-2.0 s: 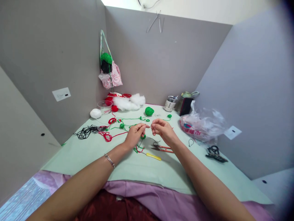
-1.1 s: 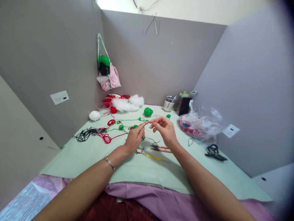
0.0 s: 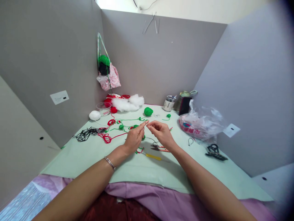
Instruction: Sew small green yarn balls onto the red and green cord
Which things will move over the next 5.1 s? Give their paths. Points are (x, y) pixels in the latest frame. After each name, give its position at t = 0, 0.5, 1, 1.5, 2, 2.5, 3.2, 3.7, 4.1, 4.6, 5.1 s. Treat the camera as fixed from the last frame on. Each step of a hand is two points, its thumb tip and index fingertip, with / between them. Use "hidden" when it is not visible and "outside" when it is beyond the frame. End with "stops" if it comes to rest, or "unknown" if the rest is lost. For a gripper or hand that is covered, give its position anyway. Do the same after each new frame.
needle with black thread: (147, 125) (146, 126) (146, 126) (146, 126) (146, 127) (146, 127) (144, 129) (144, 128) (143, 128) (152, 127) (161, 128)
left hand: (143, 129)/(148, 121) (144, 130)/(147, 122) (144, 130)/(148, 122) (143, 130)/(148, 122) (143, 130)/(149, 123) (143, 131)/(149, 123) (145, 125)/(143, 128) (140, 124)/(138, 125) (139, 120)/(138, 122) (150, 133)/(151, 137) (151, 137)/(152, 141)
right hand: (148, 126)/(147, 128) (148, 126)/(146, 128) (147, 126)/(146, 128) (147, 126)/(146, 128) (148, 127)/(148, 129) (148, 127)/(148, 129) (147, 128)/(145, 129) (148, 126)/(148, 128) (148, 126)/(149, 128) (159, 119)/(160, 121) (176, 109)/(179, 111)

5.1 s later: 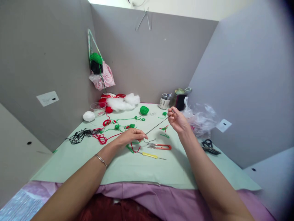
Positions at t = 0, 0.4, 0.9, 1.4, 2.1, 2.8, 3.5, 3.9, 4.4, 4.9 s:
needle with black thread: (157, 126) (161, 124) (154, 131) (146, 133) (138, 131) (143, 136) (146, 131) (139, 128) (144, 135) (144, 134)
left hand: (147, 136)/(148, 139) (143, 132)/(144, 135) (140, 128)/(140, 131) (139, 125)/(140, 130) (139, 125)/(141, 126) (141, 128)/(136, 128) (140, 126)/(139, 131) (140, 124)/(140, 126) (142, 132)/(140, 133) (138, 124)/(133, 125)
right hand: (171, 107)/(173, 109) (184, 106)/(186, 111) (167, 110)/(170, 112) (145, 123)/(147, 125) (138, 132)/(135, 134) (142, 126)/(142, 130) (146, 120)/(147, 125) (139, 131)/(136, 133) (142, 127)/(143, 132) (141, 126)/(143, 130)

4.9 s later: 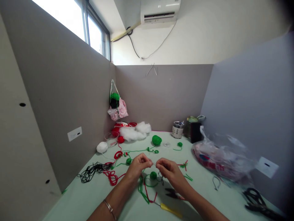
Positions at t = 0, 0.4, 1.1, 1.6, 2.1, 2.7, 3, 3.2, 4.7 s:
small green yarn ball: (180, 144) (180, 144) (180, 146) (165, 156) (140, 151) (153, 162) (155, 164) (157, 164) (157, 161)
needle with black thread: (160, 177) (165, 163) (171, 162) (170, 179) (166, 185) stops
left hand: (153, 162)/(147, 163) (148, 157)/(145, 153) (160, 172)/(160, 170) (158, 168)/(157, 162) (142, 153)/(141, 154) (152, 159)/(153, 161) (155, 163)/(155, 159) (157, 166)/(157, 159) (153, 160)/(152, 158)
right hand: (156, 165)/(158, 171) (173, 149)/(171, 150) (177, 141)/(178, 140) (169, 156)/(170, 157) (165, 161)/(165, 162) (160, 170)/(158, 172) (159, 171)/(159, 175) (160, 168)/(160, 173) (161, 167)/(161, 171)

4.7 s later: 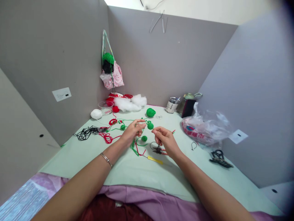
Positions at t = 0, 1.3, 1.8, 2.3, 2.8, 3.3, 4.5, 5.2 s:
small green yarn ball: (150, 126) (151, 128) (150, 130) (150, 132) (150, 133) (152, 137) (150, 136) (153, 135)
needle with black thread: (154, 144) (154, 144) (154, 144) (153, 145) (153, 145) (153, 145) (162, 140) (157, 142)
left hand: (146, 124)/(145, 124) (152, 131)/(150, 131) (152, 132)/(153, 127) (153, 136)/(154, 131) (153, 134)/(154, 134) (155, 135)/(155, 140) (152, 130)/(152, 137) (153, 137)/(157, 134)
right hand: (153, 131)/(153, 134) (154, 131)/(155, 134) (153, 134)/(152, 134) (152, 135)/(152, 134) (153, 134)/(151, 131) (156, 130)/(157, 131) (176, 120)/(173, 121) (159, 130)/(160, 137)

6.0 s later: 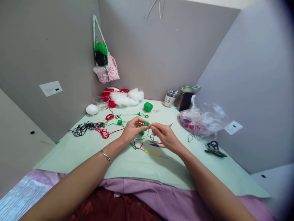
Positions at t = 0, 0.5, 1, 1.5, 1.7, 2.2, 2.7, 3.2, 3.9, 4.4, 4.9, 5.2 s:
small green yarn ball: (147, 124) (143, 119) (145, 121) (147, 123) (147, 123) (147, 124) (148, 128) (145, 132) (146, 126) stops
needle with black thread: (151, 136) (149, 140) (151, 134) (150, 138) (149, 138) (148, 138) (151, 136) (175, 124) (153, 137) stops
left hand: (149, 127)/(146, 123) (146, 123)/(144, 117) (147, 125)/(145, 119) (148, 126)/(146, 121) (148, 125)/(146, 122) (150, 127)/(146, 124) (150, 132)/(148, 128) (145, 135)/(148, 131) (148, 128)/(148, 123) (149, 130)/(149, 125) (150, 130)/(152, 126) (149, 129)/(151, 125)
right hand: (152, 127)/(149, 131) (155, 125)/(151, 128) (151, 127)/(151, 129) (150, 127)/(150, 129) (150, 128)/(150, 129) (150, 127)/(153, 126) (154, 125)/(153, 126) (204, 104)/(204, 108) (154, 124)/(150, 128) (154, 127)/(151, 134) (153, 127)/(152, 133) (154, 126)/(152, 131)

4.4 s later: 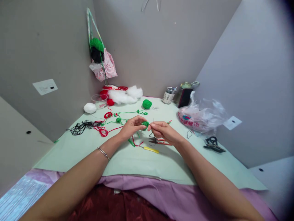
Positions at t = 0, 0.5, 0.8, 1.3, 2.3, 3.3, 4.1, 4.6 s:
small green yarn ball: (145, 124) (146, 124) (146, 124) (145, 120) (145, 121) (145, 121) (146, 123) (149, 118)
left hand: (147, 127)/(147, 122) (148, 127)/(150, 124) (147, 126)/(149, 122) (145, 122)/(146, 117) (145, 124)/(146, 118) (145, 125)/(144, 119) (147, 127)/(146, 120) (138, 114)/(140, 118)
right hand: (152, 124)/(149, 131) (151, 124)/(150, 131) (152, 123)/(150, 128) (158, 118)/(155, 118) (152, 127)/(152, 131) (150, 127)/(147, 127) (147, 125)/(150, 128) (153, 120)/(154, 123)

